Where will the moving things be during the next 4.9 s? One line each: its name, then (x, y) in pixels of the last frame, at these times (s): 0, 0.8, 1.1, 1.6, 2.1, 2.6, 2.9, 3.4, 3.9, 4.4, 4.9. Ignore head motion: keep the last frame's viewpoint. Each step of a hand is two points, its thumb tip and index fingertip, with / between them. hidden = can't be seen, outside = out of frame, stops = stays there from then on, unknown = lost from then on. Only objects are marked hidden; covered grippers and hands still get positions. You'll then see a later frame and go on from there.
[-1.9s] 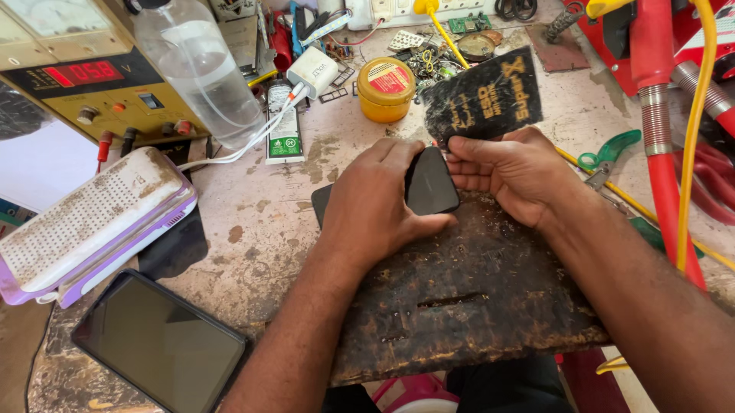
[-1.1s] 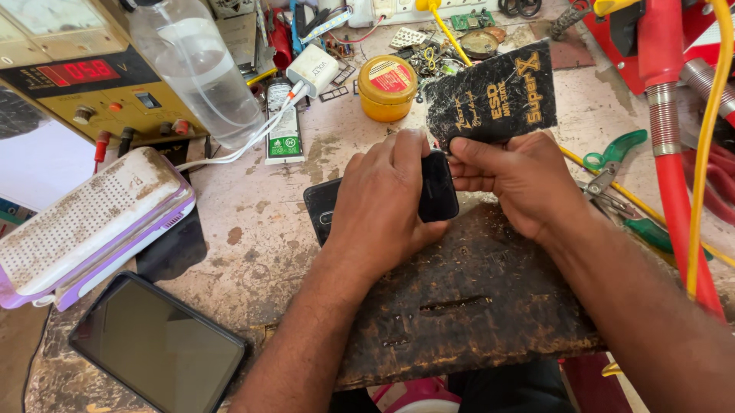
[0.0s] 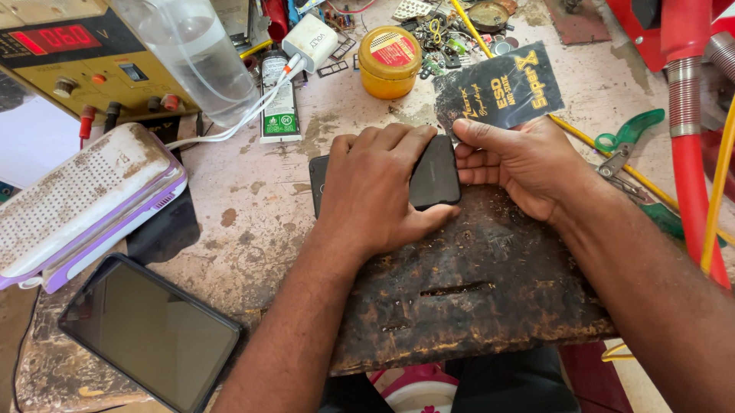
black Nokia smartphone: (386, 180) (383, 177) (383, 175) (384, 176) (385, 174) (373, 184) (371, 183) (370, 180) (381, 171) stops
black Super X plastic card: (498, 92) (495, 91) (493, 88) (495, 88) (497, 91) (483, 91) (480, 95) (484, 97) (496, 93) (503, 92) (504, 93)
left hand: (450, 217)/(426, 130) (468, 199)/(410, 142) (467, 198)/(410, 142) (465, 200)/(414, 143) (467, 207)/(425, 120) (451, 221)/(412, 133) (450, 217)/(412, 132) (450, 213)/(408, 133) (462, 205)/(411, 121) (468, 201)/(425, 125) (462, 198)/(422, 112)
right hand: (463, 125)/(462, 132) (454, 121)/(456, 143) (452, 120)/(455, 147) (457, 119)/(459, 144) (460, 120)/(457, 146) (454, 123)/(451, 151) (462, 126)/(455, 123) (460, 123)/(456, 121) (465, 116)/(459, 118) (473, 115)/(469, 119) (470, 120)/(465, 120)

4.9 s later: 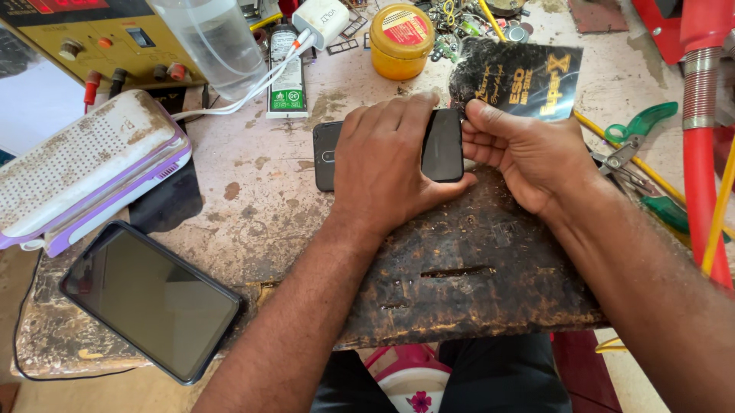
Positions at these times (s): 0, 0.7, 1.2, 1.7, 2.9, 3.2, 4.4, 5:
black Super X plastic card: (516, 80) (523, 84) (514, 91) (526, 81) (525, 82) (529, 77) (522, 93) (522, 95)
left hand: (467, 185)/(431, 94) (466, 182)/(435, 98) (462, 178)/(417, 91) (471, 187)/(430, 95) (473, 168)/(432, 95) (470, 165)/(431, 92) (475, 187)/(425, 100) (475, 191)/(426, 103)
right hand: (479, 107)/(474, 107) (476, 110)/(476, 105) (473, 118)/(468, 120) (469, 109)/(470, 106) (470, 114)/(472, 103) (475, 109)/(475, 102) (469, 126)/(466, 120) (470, 131)/(466, 130)

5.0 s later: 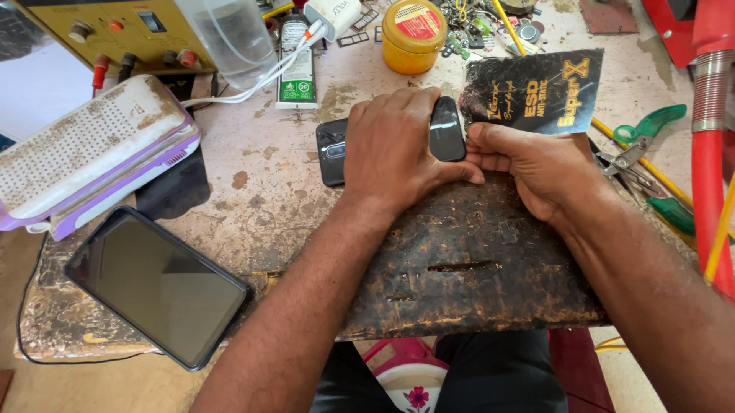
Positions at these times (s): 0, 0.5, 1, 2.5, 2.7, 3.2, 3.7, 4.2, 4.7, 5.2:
black Nokia smartphone: (392, 141) (394, 141) (392, 142) (393, 149) (392, 151) (383, 145) (398, 139) (413, 126) (412, 128) (421, 138)
black Super X plastic card: (531, 94) (532, 86) (533, 90) (522, 84) (526, 83) (510, 107) (559, 68) (567, 57) (572, 57) (512, 102)
left hand: (481, 188)/(435, 99) (487, 181)/(431, 85) (485, 177)/(430, 88) (456, 172)/(431, 91) (458, 169)/(432, 107) (461, 180)/(413, 96) (472, 179)/(432, 79) (480, 163)/(436, 70) (466, 174)/(440, 95) (474, 184)/(450, 112)
right hand: (477, 129)/(473, 127) (478, 118)/(477, 109) (476, 127)/(477, 116) (477, 120)/(476, 117) (477, 126)/(480, 124) (464, 144)/(468, 127) (505, 103)/(499, 102) (512, 101)/(514, 92) (520, 101)/(537, 79) (484, 134)/(513, 51)

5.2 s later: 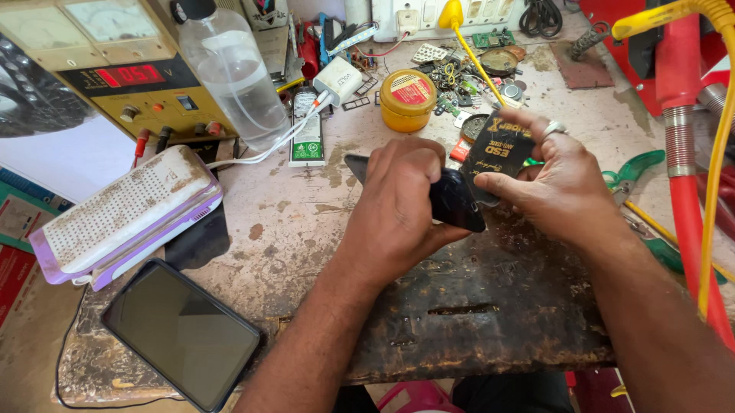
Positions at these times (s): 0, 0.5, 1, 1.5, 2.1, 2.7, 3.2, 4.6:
black Nokia smartphone: (417, 189) (421, 193) (432, 206) (446, 214) (476, 147) (440, 159) (447, 165) (433, 166)
black Super X plastic card: (501, 153) (525, 168) (520, 182) (512, 205) stops
left hand: (470, 229)/(440, 169) (476, 239)/(447, 165) (491, 247)/(478, 183) (484, 271)/(501, 204) (426, 141)/(391, 107) (464, 180)/(394, 89) (459, 199)/(408, 88) (440, 192)/(395, 90)
right hand: (479, 181)/(499, 107) (493, 189)/(518, 156) (507, 217)/(480, 185) (529, 241)/(509, 216) (503, 207)/(517, 170) (495, 232)/(475, 187) (491, 238)/(473, 188) (465, 243)/(456, 156)

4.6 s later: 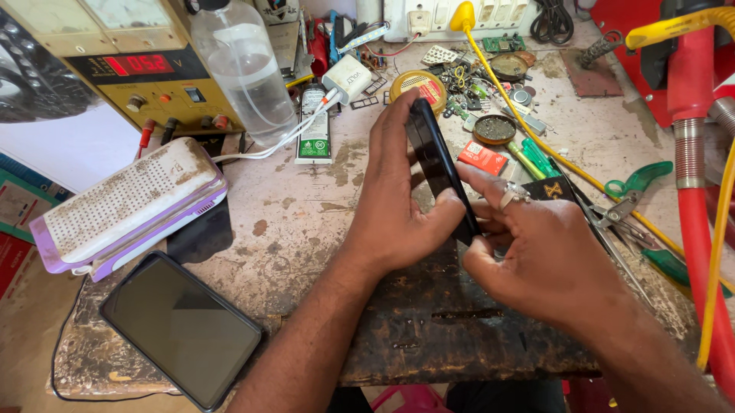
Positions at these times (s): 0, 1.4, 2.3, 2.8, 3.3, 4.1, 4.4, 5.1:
black Nokia smartphone: (441, 169) (432, 162) (380, 149) (372, 136) (361, 134) (352, 128) (356, 127) (362, 132)
black Super X plastic card: (540, 201) (540, 201) (540, 201) (540, 201) (540, 201) (561, 201) (564, 177) (459, 205)
left hand: (447, 195)/(406, 91) (452, 192)/(362, 96) (400, 154)/(300, 125) (430, 168)/(325, 113) (384, 155)/(343, 107) (394, 152)/(299, 111) (401, 156)/(297, 114) (405, 153)/(314, 111)
right hand: (470, 247)/(464, 159) (475, 239)/(466, 172) (459, 181)/(467, 134) (461, 170)/(467, 114) (457, 167)/(457, 121) (567, 224)/(566, 163) (557, 181)/(591, 174) (460, 203)/(460, 178)

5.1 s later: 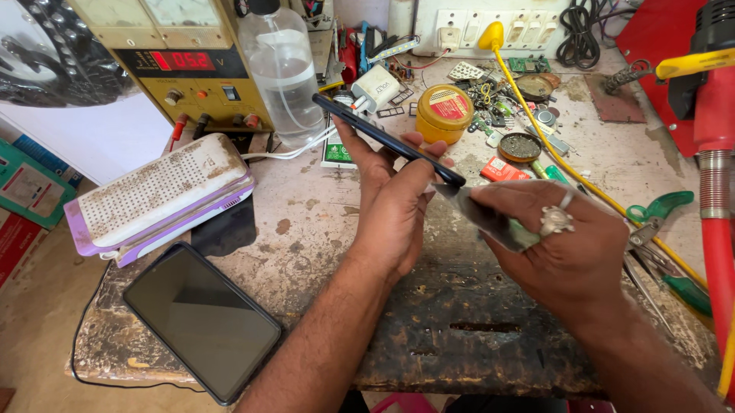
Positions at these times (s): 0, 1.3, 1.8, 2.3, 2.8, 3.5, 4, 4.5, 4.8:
black Nokia smartphone: (388, 140) (395, 146) (407, 150) (409, 150) (417, 155) (417, 154) (417, 155) stops
black Super X plastic card: (491, 217) (569, 219) (541, 262) (580, 233) (553, 279) (551, 247) (593, 240) (595, 210) (578, 245)
left hand: (430, 164)/(341, 116) (424, 171)/(364, 119) (435, 177)/(378, 120) (434, 180)/(399, 119) (435, 182)/(423, 138) (438, 185)/(416, 128) (439, 189)/(435, 142) (433, 187)/(428, 139) (431, 185)/(436, 149)
right hand: (482, 216)/(484, 192) (504, 209)/(533, 197) (475, 212)/(488, 193) (495, 210)/(509, 196) (493, 223)/(509, 200) (479, 214)/(499, 209) (486, 215)/(502, 201) (483, 214)/(499, 197) (480, 213)/(495, 202)

